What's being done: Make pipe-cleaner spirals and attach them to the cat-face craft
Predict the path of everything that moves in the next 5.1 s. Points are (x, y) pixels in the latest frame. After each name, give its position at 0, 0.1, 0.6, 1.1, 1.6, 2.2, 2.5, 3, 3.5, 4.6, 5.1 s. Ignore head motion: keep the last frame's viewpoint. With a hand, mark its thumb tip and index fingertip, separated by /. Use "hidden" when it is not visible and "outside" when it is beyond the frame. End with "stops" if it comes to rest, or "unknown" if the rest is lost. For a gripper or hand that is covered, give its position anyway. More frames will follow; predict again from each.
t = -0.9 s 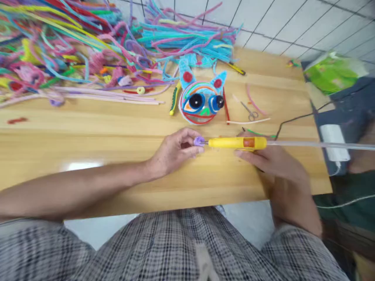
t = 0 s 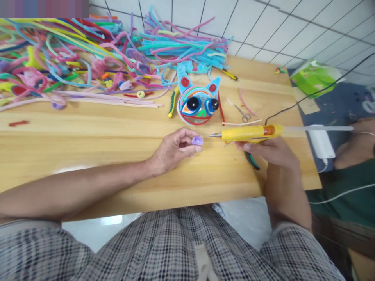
yellow hot glue gun: (255, 133) (255, 132) (306, 113) (296, 119) stops
pink and purple pipe-cleaner spiral: (197, 140) (198, 140) (198, 143) (199, 142) (201, 145) (199, 142) (198, 141) (202, 140) (211, 110) (204, 119) (203, 120)
left hand: (203, 150)/(198, 142) (203, 150)/(198, 142) (205, 155)/(199, 143) (206, 154)/(200, 141) (209, 158)/(202, 145) (209, 156)/(200, 145) (210, 156)/(199, 143) (211, 152)/(201, 142) (198, 128)/(183, 99) (201, 123)/(197, 95) (203, 124)/(198, 96)
right hand: (237, 147)/(239, 146) (237, 147)/(239, 146) (293, 119)/(294, 119) (282, 134)/(293, 131) (215, 150)/(211, 150) (205, 148)/(199, 148) (205, 146)/(198, 147) (208, 141)/(203, 142) (205, 107)/(217, 109) (198, 115)/(207, 118) (198, 117)/(207, 119)

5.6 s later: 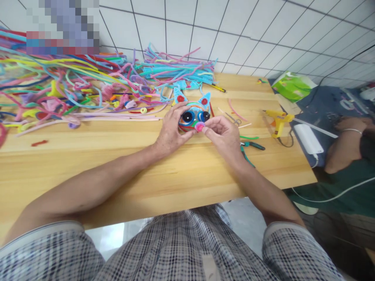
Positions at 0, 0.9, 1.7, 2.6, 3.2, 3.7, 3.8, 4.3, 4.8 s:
pink and purple pipe-cleaner spiral: (199, 126) (198, 120) (199, 119) (199, 119) (200, 118) (201, 119) stops
right hand: (196, 125)/(204, 126) (200, 120)/(202, 120) (200, 121)/(195, 117) (201, 122)/(196, 117) (201, 123)/(196, 117) (198, 125)/(194, 116) (198, 124)/(194, 115) (199, 123)/(195, 117) (199, 126)/(196, 113)

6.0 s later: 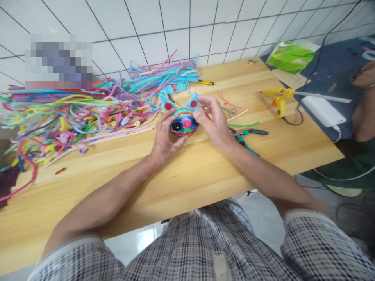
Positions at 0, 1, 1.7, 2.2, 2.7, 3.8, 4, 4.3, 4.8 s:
pink and purple pipe-cleaner spiral: (187, 123) (182, 115) (170, 109) (176, 110) (176, 110) (177, 113) (177, 113) (178, 111) (176, 109)
colorful cat-face craft: (183, 121) (181, 113) (169, 106) (173, 107) (172, 108) (172, 110) (172, 110) (174, 108) (173, 106)
left hand: (189, 137)/(179, 115) (185, 132)/(170, 113) (176, 125)/(166, 110) (177, 125)/(164, 107) (177, 123)/(166, 107) (151, 115)/(132, 89) (155, 117)/(127, 84) (176, 129)/(155, 102) (175, 125)/(165, 107)
right hand: (192, 112)/(193, 99) (187, 124)/(187, 113) (179, 114)/(178, 101) (178, 117)/(179, 100) (178, 116)/(180, 101) (202, 103)/(199, 87) (198, 117)/(194, 100) (183, 122)/(183, 102) (180, 119)/(180, 105)

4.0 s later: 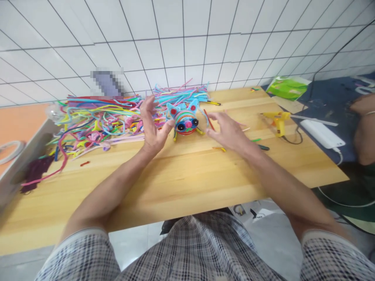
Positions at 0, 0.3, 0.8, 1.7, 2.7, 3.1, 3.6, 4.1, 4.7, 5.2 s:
left hand: (173, 125)/(156, 100) (186, 138)/(171, 115) (186, 135)/(179, 119) (213, 182)/(221, 152) (188, 133)/(174, 115) (188, 132)/(174, 118) (185, 129)/(174, 118) (185, 130)/(174, 117) (232, 149)/(230, 134) (244, 136)/(246, 136)
right hand: (206, 129)/(204, 115) (192, 133)/(194, 117) (190, 130)/(191, 119) (182, 150)/(178, 142) (194, 134)/(198, 126) (198, 131)/(196, 135) (246, 98)/(248, 110) outside/(370, 130) (264, 125)/(269, 135) (249, 134)/(240, 140)

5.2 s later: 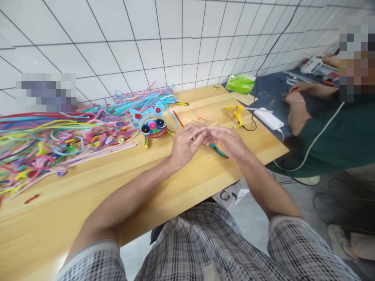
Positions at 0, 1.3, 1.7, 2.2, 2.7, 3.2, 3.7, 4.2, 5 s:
short green pipe cleaner: hidden hidden hidden (225, 134) (226, 129) (210, 143) (205, 134) (174, 155) (170, 162)
left hand: (206, 133)/(209, 132) (224, 161)/(216, 165) (200, 119)/(210, 135) (212, 147)/(212, 145) (213, 158)/(213, 155) (204, 145)/(205, 146) (201, 138)/(198, 139) (164, 158)/(164, 159) (163, 162)/(162, 166)
right hand: (208, 131)/(204, 137) (215, 113)/(195, 122) (224, 113)/(201, 129) (235, 130)/(236, 129) (229, 129)/(228, 132) (211, 141)/(212, 143) (206, 131)/(208, 135) (175, 151)/(176, 155) (168, 158)/(168, 161)

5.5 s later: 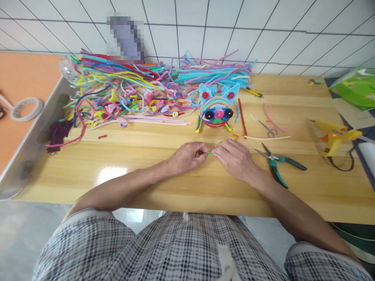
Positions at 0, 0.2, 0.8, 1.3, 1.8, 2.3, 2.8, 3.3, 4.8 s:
short green pipe cleaner: (210, 153) (208, 151) (210, 147) (207, 154) (207, 152) (217, 159) (208, 153) (213, 166) (217, 168)
left hand: (204, 155)/(206, 156) (204, 154)/(204, 156) (211, 149)/(206, 149) (201, 153)/(202, 155) (204, 151)/(202, 154) (209, 141)/(204, 148) (205, 153)/(205, 156) (212, 150)/(203, 152) (209, 155)/(206, 156)
right hand: (215, 152)/(214, 157) (213, 151)/(212, 155) (213, 149)/(213, 152) (211, 151)/(210, 155) (212, 151)/(209, 155) (208, 150)/(210, 153) (212, 152)/(209, 157) (204, 154)/(209, 158) (261, 127)/(261, 129)

